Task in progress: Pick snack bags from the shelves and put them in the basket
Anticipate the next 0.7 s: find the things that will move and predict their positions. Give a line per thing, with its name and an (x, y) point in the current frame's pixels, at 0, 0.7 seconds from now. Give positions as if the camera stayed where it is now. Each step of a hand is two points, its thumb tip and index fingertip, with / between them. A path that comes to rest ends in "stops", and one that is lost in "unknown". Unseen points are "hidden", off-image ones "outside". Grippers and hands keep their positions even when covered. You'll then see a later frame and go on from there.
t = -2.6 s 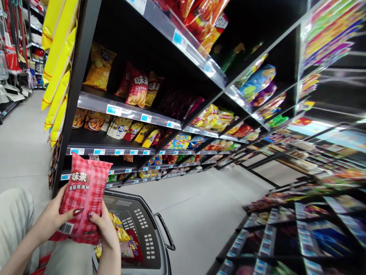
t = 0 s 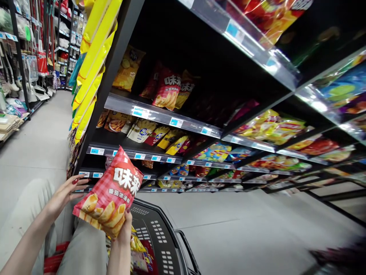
left hand: (79, 180)/(85, 176) (88, 195)/(94, 184)

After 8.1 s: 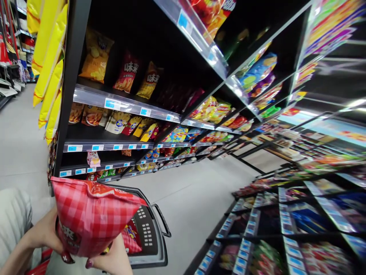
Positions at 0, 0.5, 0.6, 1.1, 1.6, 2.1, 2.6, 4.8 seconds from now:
red checkered snack bag: (91, 218) (91, 207) (89, 205) (85, 215) (94, 208) (104, 190) (69, 201) (94, 215)
left hand: (65, 259)/(69, 235) (72, 236)/(81, 206) (75, 223)/(83, 196) (79, 204)/(84, 193) (72, 242)/(83, 197) (84, 219)/(78, 183) (62, 208)/(62, 183) (77, 247)/(82, 198)

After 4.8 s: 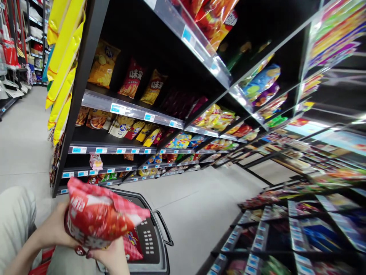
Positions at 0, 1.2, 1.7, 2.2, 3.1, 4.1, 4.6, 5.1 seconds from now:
red checkered snack bag: (98, 215) (67, 210) (62, 207) (81, 209) (81, 193) (96, 213) (96, 210) (93, 209)
right hand: (83, 251)/(100, 214) (66, 251)/(81, 206) (28, 257)/(48, 220) (86, 236)/(99, 206) (90, 216)/(91, 196) (116, 218)/(104, 206) (103, 239)/(98, 206) (96, 236)/(97, 203)

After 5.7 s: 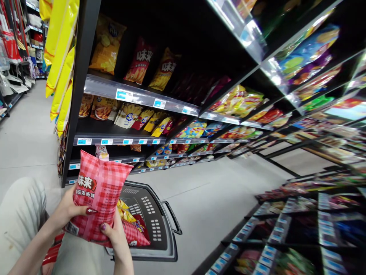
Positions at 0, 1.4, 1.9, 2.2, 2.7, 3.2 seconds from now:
red checkered snack bag: (97, 199) (97, 199) (105, 208) (105, 208) (98, 199) (95, 201)
left hand: (94, 207)/(92, 181) (94, 212)/(93, 179) (88, 241)/(94, 196) (87, 240)/(93, 195) (91, 212)/(93, 183) (95, 202)/(95, 185)

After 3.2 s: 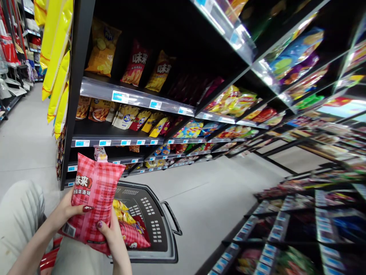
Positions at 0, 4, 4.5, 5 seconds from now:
red checkered snack bag: (93, 202) hidden hidden (150, 184)
blue potato chip bag: hidden hidden outside (113, 157)

